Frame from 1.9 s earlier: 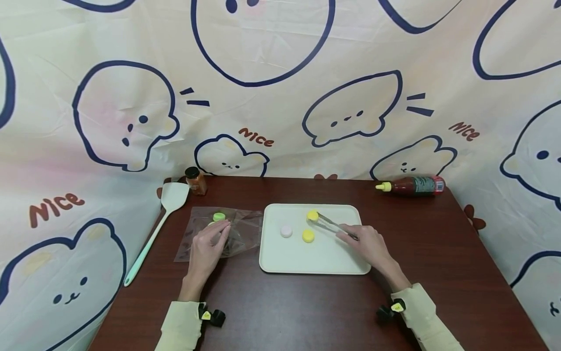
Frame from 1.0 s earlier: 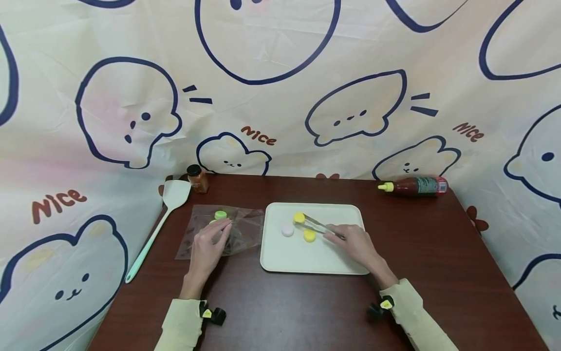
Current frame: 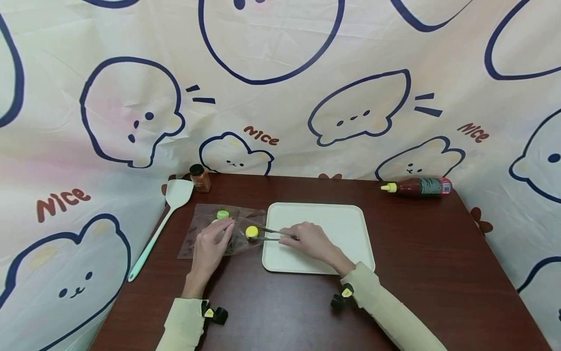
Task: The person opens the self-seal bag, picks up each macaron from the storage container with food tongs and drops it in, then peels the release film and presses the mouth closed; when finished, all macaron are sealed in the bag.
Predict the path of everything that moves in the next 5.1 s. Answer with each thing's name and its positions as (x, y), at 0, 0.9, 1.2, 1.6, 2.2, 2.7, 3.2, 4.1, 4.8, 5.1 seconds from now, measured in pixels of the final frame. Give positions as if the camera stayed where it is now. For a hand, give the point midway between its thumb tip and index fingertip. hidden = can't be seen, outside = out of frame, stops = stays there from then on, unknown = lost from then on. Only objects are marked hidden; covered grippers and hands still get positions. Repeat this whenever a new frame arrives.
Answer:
metal food tongs: (275, 235) (256, 239) (260, 238) (277, 236) (301, 236) (317, 237) (327, 238) (336, 242) stops
yellow macaron: (252, 232) (234, 242) stops
right hand: (273, 237) (254, 242) (261, 239) (277, 238) (300, 240) (315, 240) (327, 241) (335, 245) stops

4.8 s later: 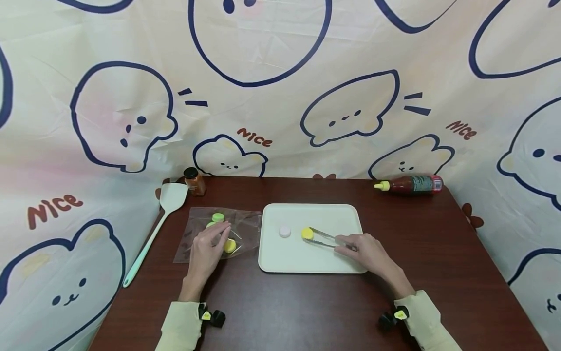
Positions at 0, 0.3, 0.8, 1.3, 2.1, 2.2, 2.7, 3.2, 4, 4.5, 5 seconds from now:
metal food tongs: (331, 241) (331, 241) (332, 241) (329, 235) (294, 230) (287, 230) (266, 229) (256, 229) (250, 230) (252, 230) (261, 231)
yellow macaron: (308, 234) (308, 233) (307, 233) (304, 228) (269, 226) (263, 227) (244, 229) (235, 232) stops
right hand: (329, 244) (330, 245) (330, 242) (327, 237) (292, 232) (286, 233) (265, 230) (254, 232) (248, 232) (250, 232) (261, 233)

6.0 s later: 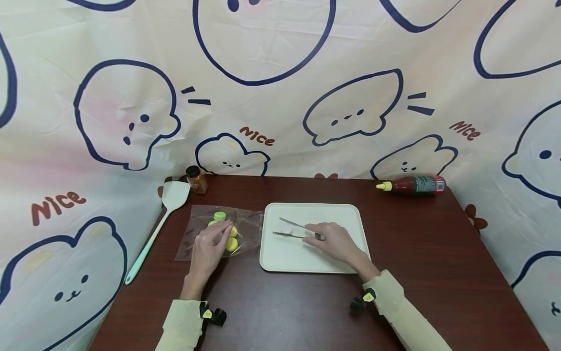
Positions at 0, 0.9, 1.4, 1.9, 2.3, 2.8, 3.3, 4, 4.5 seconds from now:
metal food tongs: (299, 231) (306, 234) (308, 233) (304, 231) (292, 229) (273, 225) (262, 222) (255, 220) (253, 220)
pale pink macaron: (287, 230) (287, 230) (286, 228) (282, 225) (270, 225) (252, 224) (242, 220) (235, 219) (233, 219)
right hand: (297, 234) (305, 236) (306, 236) (301, 233) (289, 231) (270, 227) (259, 224) (251, 223) (249, 222)

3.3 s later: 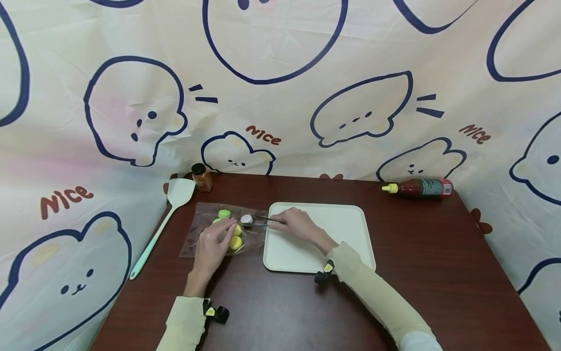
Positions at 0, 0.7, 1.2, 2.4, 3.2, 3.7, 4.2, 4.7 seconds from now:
metal food tongs: (266, 221) (260, 219) (258, 219) (283, 229) (350, 227) (391, 231) (401, 237) (403, 235)
right hand: (263, 223) (256, 222) (254, 221) (284, 235) (346, 235) (388, 236) (398, 241) (399, 241)

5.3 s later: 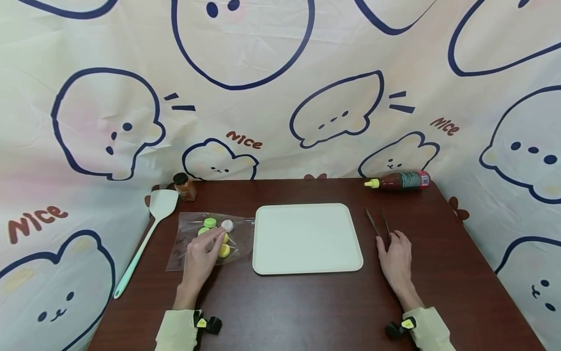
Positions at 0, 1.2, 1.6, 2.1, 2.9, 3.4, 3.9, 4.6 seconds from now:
clear self-seal bag: (210, 242) hidden (210, 240) (209, 240) (209, 243) (211, 254) (213, 263) (241, 295)
yellow macaron: (224, 251) (224, 251) (224, 251) (224, 251) (224, 248) (227, 264) (226, 272) (260, 288)
yellow macaron: (225, 238) (225, 238) (225, 238) (225, 238) (224, 237) (224, 252) (226, 260) (249, 280)
pale pink macaron: (227, 225) (227, 225) (227, 225) (227, 225) (227, 225) (227, 239) (230, 245) (236, 272)
right hand: (379, 236) (297, 238) (246, 262) (232, 260) (231, 257) (232, 268) (233, 280) (276, 286)

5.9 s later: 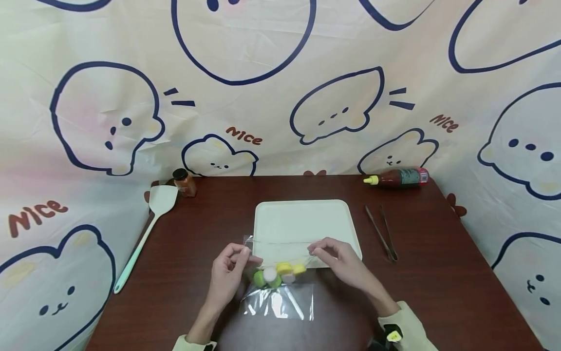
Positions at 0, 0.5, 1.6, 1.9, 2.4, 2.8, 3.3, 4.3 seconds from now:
clear self-seal bag: (279, 277) (300, 259) (303, 252) (303, 248) (303, 246) (301, 246) stops
yellow macaron: (298, 269) (322, 264) (322, 269) (321, 266) stops
yellow macaron: (284, 268) (308, 268) stops
pale pink macaron: (270, 274) (295, 265) (293, 276) stops
left hand: (244, 251) (261, 247) (264, 228) (264, 225) (265, 222) stops
right hand: (307, 253) (333, 242) (334, 233) (332, 226) (335, 210) (314, 203) (269, 220) (267, 216)

